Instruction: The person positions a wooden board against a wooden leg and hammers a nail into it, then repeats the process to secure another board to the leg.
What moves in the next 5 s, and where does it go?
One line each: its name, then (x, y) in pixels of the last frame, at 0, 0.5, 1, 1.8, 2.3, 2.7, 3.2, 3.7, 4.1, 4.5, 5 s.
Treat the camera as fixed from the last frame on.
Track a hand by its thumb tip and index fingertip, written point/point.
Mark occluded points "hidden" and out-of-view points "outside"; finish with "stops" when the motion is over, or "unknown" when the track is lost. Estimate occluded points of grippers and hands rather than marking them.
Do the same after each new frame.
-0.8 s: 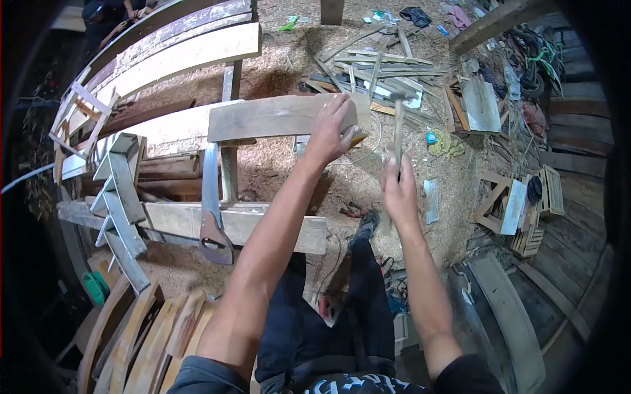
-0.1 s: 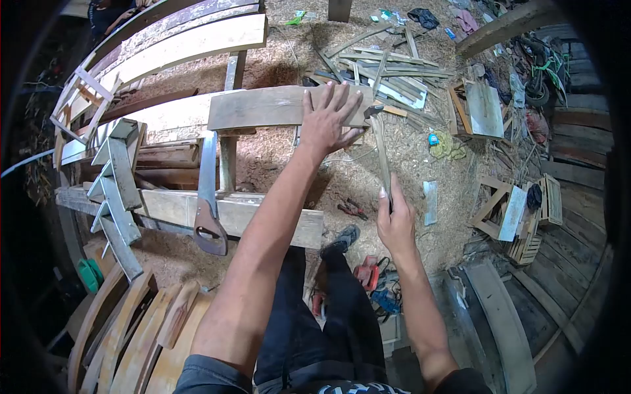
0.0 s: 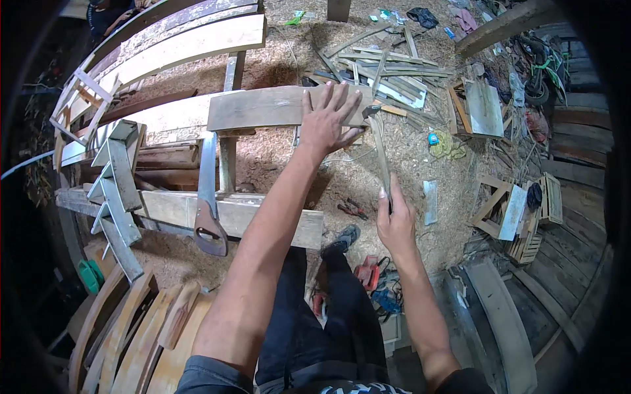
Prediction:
wooden-handled hammer: (382, 153) (380, 151) (389, 151) (378, 159) (407, 143) (388, 149) (376, 149) (394, 126) (389, 124) (371, 135) (369, 137)
right hand: (383, 194)/(391, 174) (378, 200)/(391, 176) (383, 202)/(399, 176) (381, 203)/(392, 180) (395, 197)/(413, 170) (390, 194)/(403, 170) (384, 188)/(389, 170) (378, 124)/(374, 121) (375, 128)/(370, 124) (357, 130)/(346, 128) (354, 130)/(348, 129)

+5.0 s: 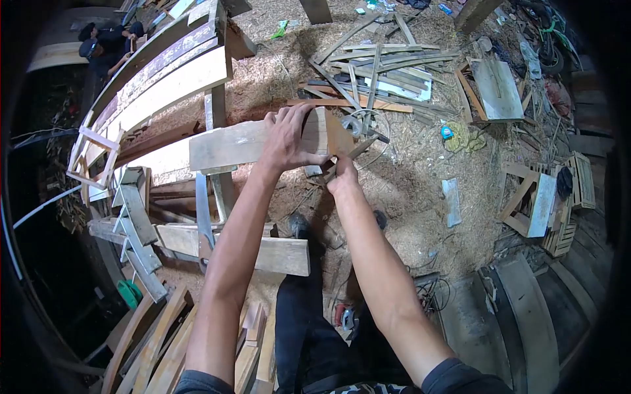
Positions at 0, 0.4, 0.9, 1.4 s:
wooden-handled hammer: (355, 152) (355, 153) (354, 151) (346, 103)
left hand: (325, 160)/(310, 104) (323, 157)/(308, 104) (325, 161)/(307, 104) (311, 152)/(280, 105)
right hand: (337, 147)/(332, 146) (338, 147)/(335, 145) (337, 147)/(331, 147) (326, 135)/(331, 141)

